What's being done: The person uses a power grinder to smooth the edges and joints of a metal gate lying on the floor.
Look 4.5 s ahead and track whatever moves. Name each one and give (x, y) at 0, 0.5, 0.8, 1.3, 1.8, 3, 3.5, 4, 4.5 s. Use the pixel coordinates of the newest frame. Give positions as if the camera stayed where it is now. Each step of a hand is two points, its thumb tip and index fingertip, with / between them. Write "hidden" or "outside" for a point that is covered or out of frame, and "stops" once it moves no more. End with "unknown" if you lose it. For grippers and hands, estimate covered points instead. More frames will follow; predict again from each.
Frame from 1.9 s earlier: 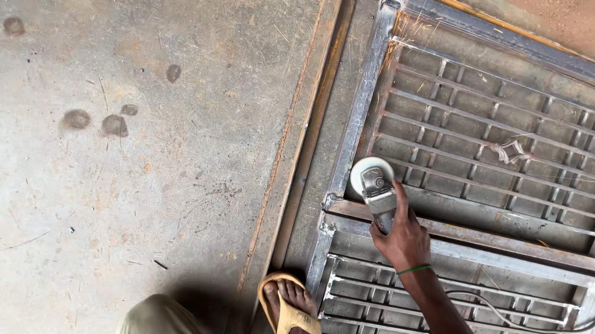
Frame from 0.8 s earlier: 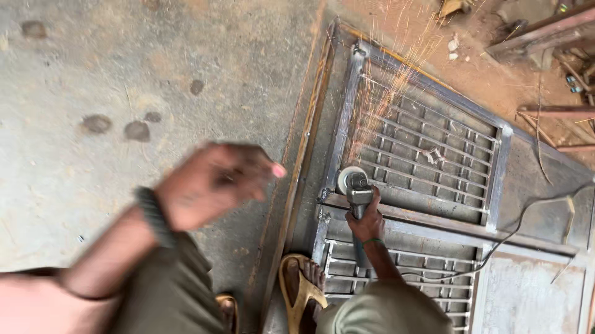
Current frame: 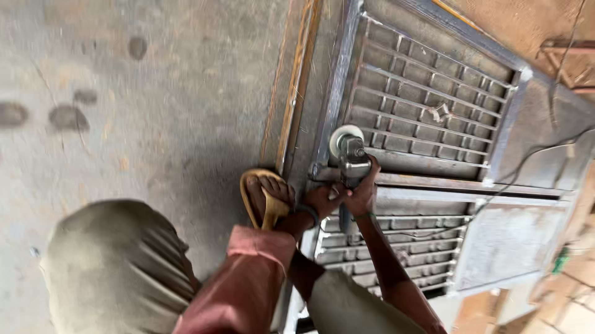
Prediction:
angle grinder with white disc: (351, 169) (352, 157) (353, 162) (350, 149) (351, 139) (360, 139) (352, 137) (349, 130) (354, 141)
left hand: (348, 195)/(338, 194) (348, 176)/(341, 175) (353, 177)/(350, 174) (353, 164)/(342, 155) (360, 152)/(353, 156) (373, 152)/(359, 159) (362, 151)/(353, 150) (359, 144)/(362, 146) (365, 152)/(365, 145)
right hand: (341, 186)/(374, 162) (345, 170)/(371, 145) (344, 171)/(370, 148) (339, 156)/(366, 135) (342, 144)/(365, 122) (345, 143)/(375, 123) (339, 145)/(368, 124) (337, 144)/(356, 129) (343, 150)/(360, 145)

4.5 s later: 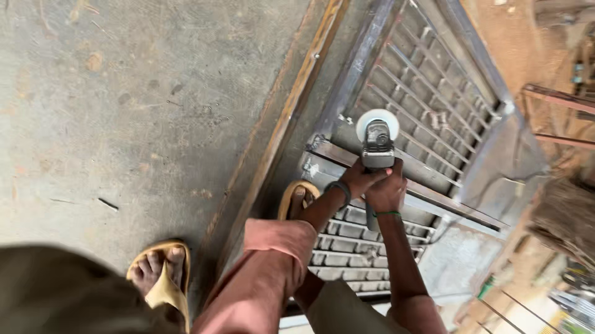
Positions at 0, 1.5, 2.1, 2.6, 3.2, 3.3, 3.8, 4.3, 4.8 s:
angle grinder with white disc: (377, 158) (382, 163) (383, 159) (384, 157) (385, 150) (385, 151) (384, 149) (386, 145) (370, 166)
left hand: (391, 172)/(384, 160) (393, 181)/(371, 166) (394, 178)/(367, 165) (396, 176)/(365, 160) (398, 173)/(370, 156) (395, 172)/(368, 158) (396, 171)/(368, 156) (395, 167)/(369, 155) (383, 187)/(358, 177)
right hand: (368, 169)/(386, 164) (368, 173)/(387, 160) (374, 164)/(382, 154) (371, 164)/(383, 151) (394, 155)/(384, 147) (386, 156)/(379, 150) (393, 153)/(382, 146) (392, 151)/(382, 144) (360, 185)/(369, 171)

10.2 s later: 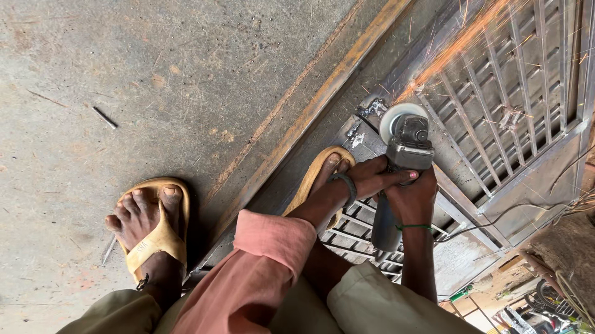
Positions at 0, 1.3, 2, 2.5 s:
angle grinder with white disc: (407, 157) (409, 145) (410, 140) (408, 132)
left hand: (414, 176)/(399, 171) (409, 160)/(411, 158) (416, 159)/(422, 154) (415, 152)/(421, 147)
right hand: (385, 170)/(404, 157) (382, 164)/(420, 147) (375, 170)/(415, 156) (379, 167)/(415, 146)

